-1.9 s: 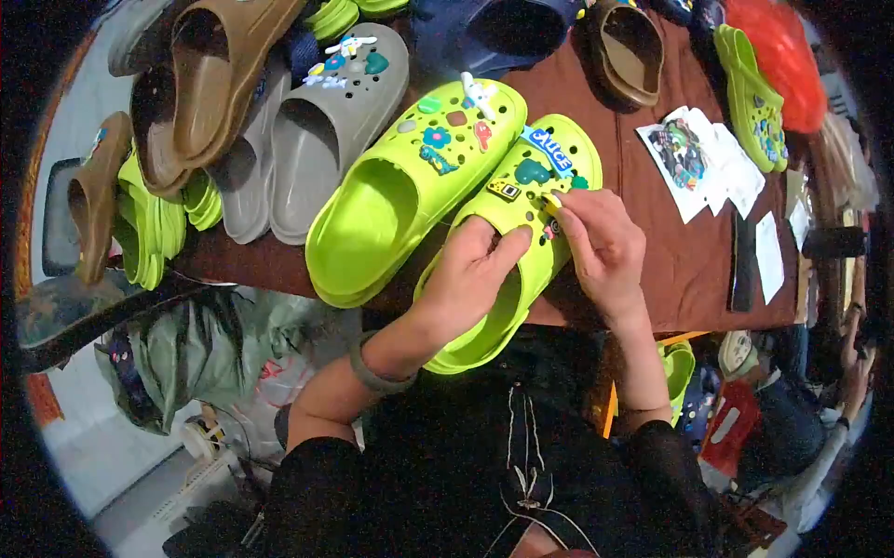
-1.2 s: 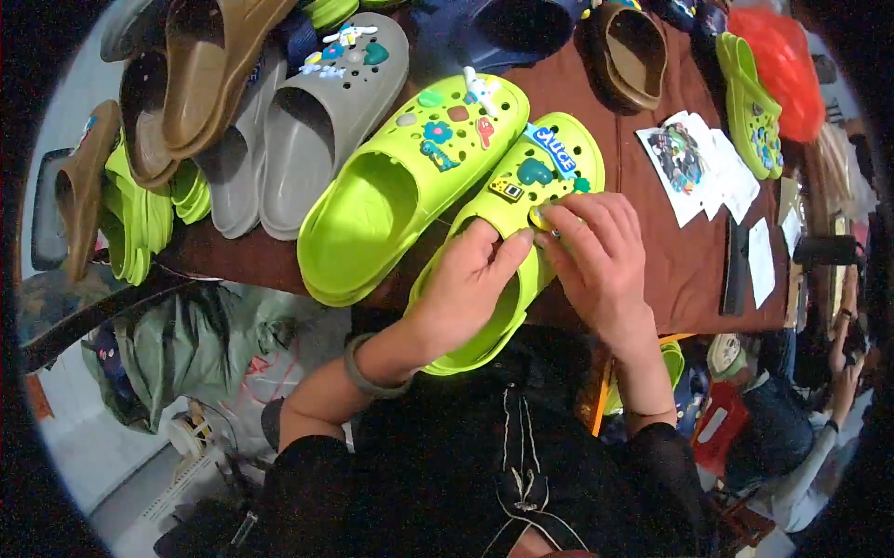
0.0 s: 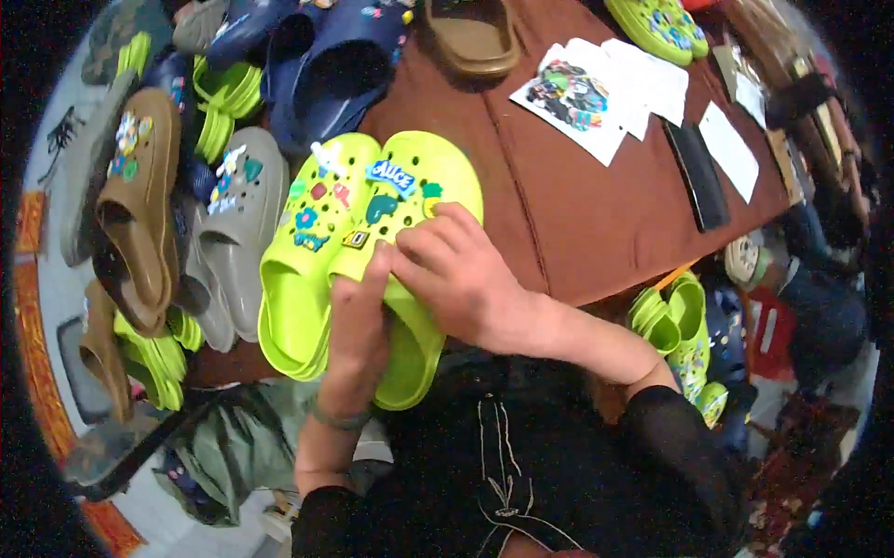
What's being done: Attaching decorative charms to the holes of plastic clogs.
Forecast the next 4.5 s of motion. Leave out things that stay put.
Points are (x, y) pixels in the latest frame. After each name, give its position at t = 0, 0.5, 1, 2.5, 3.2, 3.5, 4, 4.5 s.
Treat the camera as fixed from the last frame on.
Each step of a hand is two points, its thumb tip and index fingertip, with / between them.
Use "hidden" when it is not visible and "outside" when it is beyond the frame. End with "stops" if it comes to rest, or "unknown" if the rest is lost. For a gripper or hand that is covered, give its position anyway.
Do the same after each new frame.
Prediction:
lime green clog with ALICE charm: (405, 258) (397, 273) (407, 276) (408, 287) (404, 284) (404, 284) (405, 285) (412, 287)
gray spaceship charm: hidden (451, 156) (464, 140) (400, 240) (408, 243) (408, 242) (404, 243) (437, 259)
left hand: (392, 283)/(389, 231) (377, 284)/(356, 245) (405, 273)/(411, 259) (421, 271)/(427, 256) (417, 272)/(423, 251) (419, 274)/(424, 255) (419, 273)/(425, 252) (428, 261)/(436, 236)
right hand: (415, 282)/(409, 268) (456, 146)/(449, 132) (471, 147)/(468, 121) (470, 259)/(418, 235) (452, 243)/(441, 212) (465, 243)/(441, 223) (461, 243)/(439, 230) (456, 162)/(455, 157)

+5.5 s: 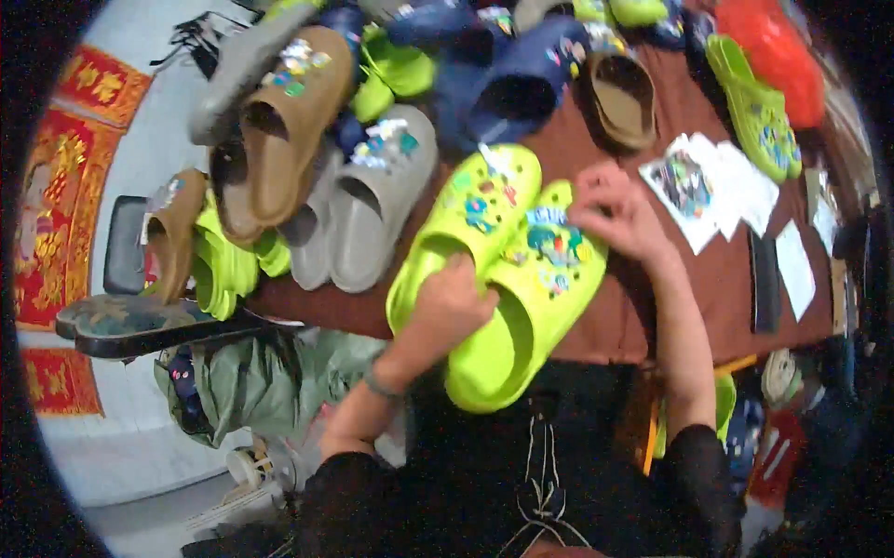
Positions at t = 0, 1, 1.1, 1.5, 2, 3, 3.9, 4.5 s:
lime green clog with ALICE charm: (531, 293) (540, 318) (545, 326) (452, 57) (494, 12) outside stops
lime green clog with flower charm: (461, 230) (477, 240) (480, 241) outside outside outside stops
gray clog: (240, 73) (240, 73) (240, 73) (240, 73) (240, 73) (240, 73) (231, 52) (505, 236)
left hand: (489, 292)/(474, 286) (480, 308)/(472, 289) (469, 319)/(475, 289) (373, 31)/(379, 19) (469, 4)/(451, 7) (381, 139)/(303, 106) (251, 144)/(216, 151) (414, 307)/(413, 295)
right hand: (577, 220)/(581, 208) (582, 181)/(585, 188) (584, 177)/(585, 186) (570, 185)/(573, 193) (560, 191)/(567, 198) (586, 193)/(596, 202) (579, 203)/(588, 205) (576, 217)/(561, 171)

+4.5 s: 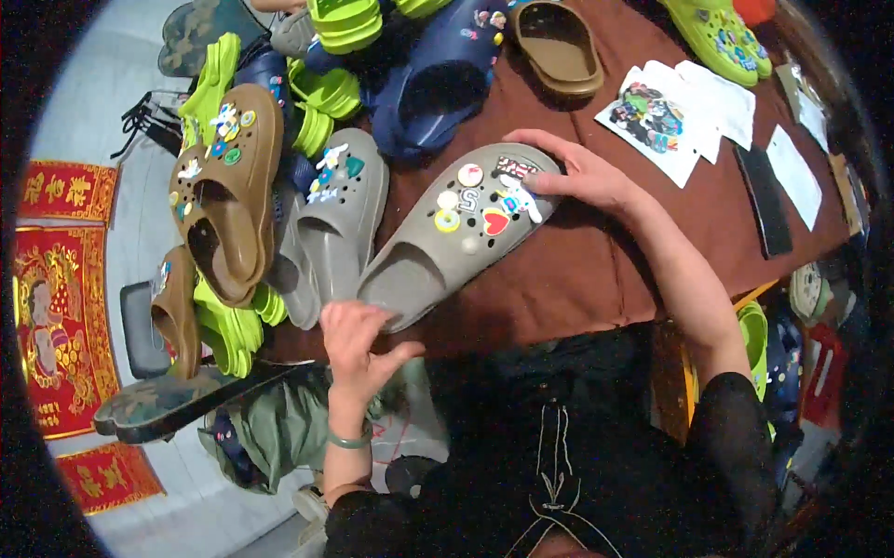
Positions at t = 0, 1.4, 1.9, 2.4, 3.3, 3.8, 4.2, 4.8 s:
gray clog: (458, 230) (445, 243) (452, 238) stops
black lettered charm: (515, 169) (531, 172) (532, 155) (534, 152) (538, 149) (543, 153) (528, 136) hidden
left hand: (396, 325)/(389, 315) (431, 206)/(480, 183) (432, 189)/(474, 171) (425, 200)/(467, 174) (425, 188)/(468, 169) (441, 202)/(479, 180) (440, 198)/(478, 175) (441, 191)/(477, 171)
right hand: (527, 187)/(502, 142) (528, 170)/(530, 165) (534, 160)/(521, 139) (525, 224)/(508, 151) (568, 113)/(560, 117) (525, 172)/(517, 144) (523, 150)/(519, 140) (531, 149)/(526, 140)

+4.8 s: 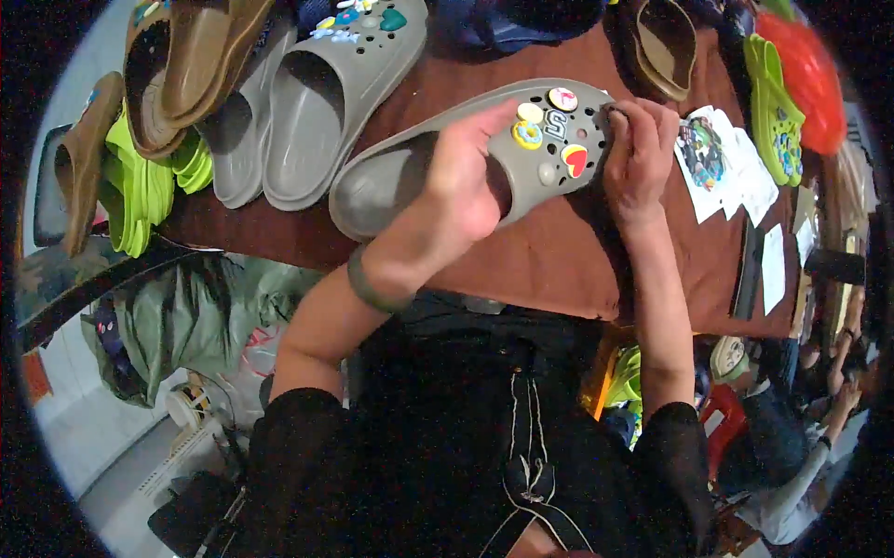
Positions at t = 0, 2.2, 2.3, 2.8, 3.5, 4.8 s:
left hand: (512, 95)/(556, 98) (513, 117)/(551, 95) (524, 109)/(557, 91) (518, 140)/(540, 102) (536, 112)/(567, 105) (512, 137)/(546, 112)
right hand: (613, 112)/(619, 102) (632, 194)/(635, 180) (611, 173)/(616, 151) (547, 136)/(554, 127) (665, 128)/(665, 101) (557, 109)/(563, 97)

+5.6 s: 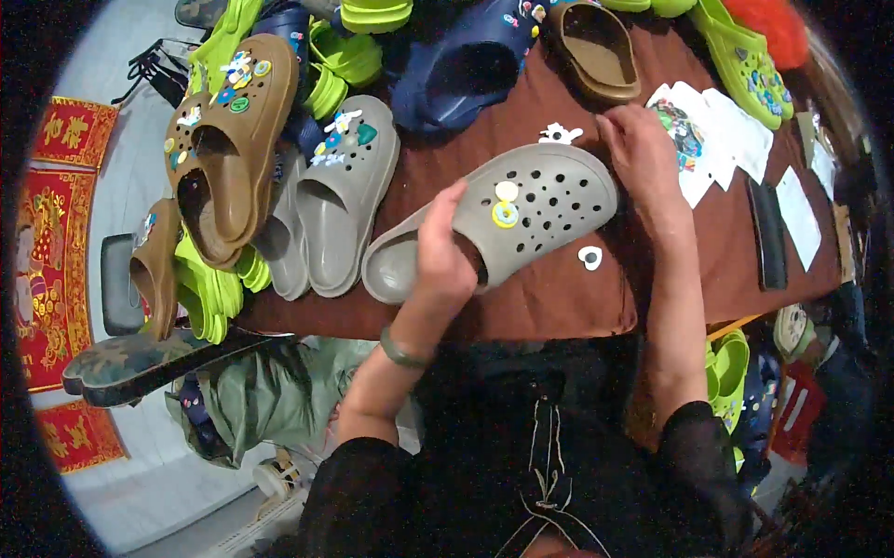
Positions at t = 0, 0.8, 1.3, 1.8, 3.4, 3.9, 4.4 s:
gray clog: (492, 223) (495, 219) (500, 216) (488, 215) (493, 223) (462, 240) (459, 233)
yellow and blue donut charm: (504, 213) (481, 201) (490, 202) hidden hidden hidden hidden
round cream charm: (506, 191) hidden hidden (484, 183) hidden hidden hidden
left hand: (454, 180)/(494, 173) (450, 181)/(475, 176) (452, 186)/(477, 178) (448, 173)/(468, 173) (471, 252)/(500, 230) (443, 233)/(455, 221) (427, 193)/(465, 179)
right hand: (597, 125)/(607, 126) (478, 220)/(488, 193) (484, 212)/(494, 194) (483, 198)/(483, 182) (571, 133)/(569, 140) (594, 183)/(606, 178) (573, 149)/(569, 129)

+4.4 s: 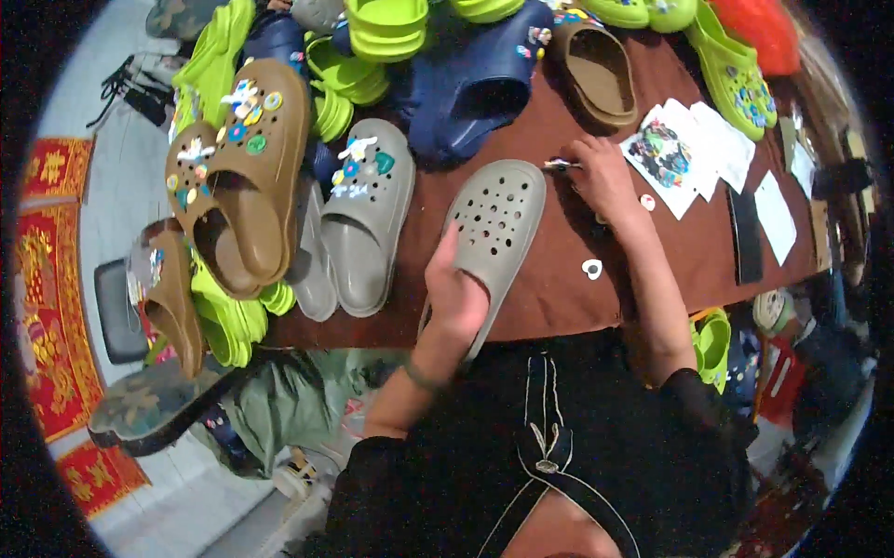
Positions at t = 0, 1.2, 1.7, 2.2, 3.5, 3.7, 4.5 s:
white cartoon character charm: (562, 165) (496, 198) (499, 193) (555, 205) (521, 207) stops
left hand: (452, 222)/(481, 203) (464, 228)/(485, 207) (456, 219)/(488, 193) (473, 228)/(505, 204) (481, 229)/(505, 209) unknown
right hand: (572, 165)/(569, 147) (527, 235)/(525, 220) (525, 197)/(525, 178) (568, 213)/(568, 188) (530, 214)/(537, 196) (529, 208)/(531, 179) (515, 202)/(519, 172)

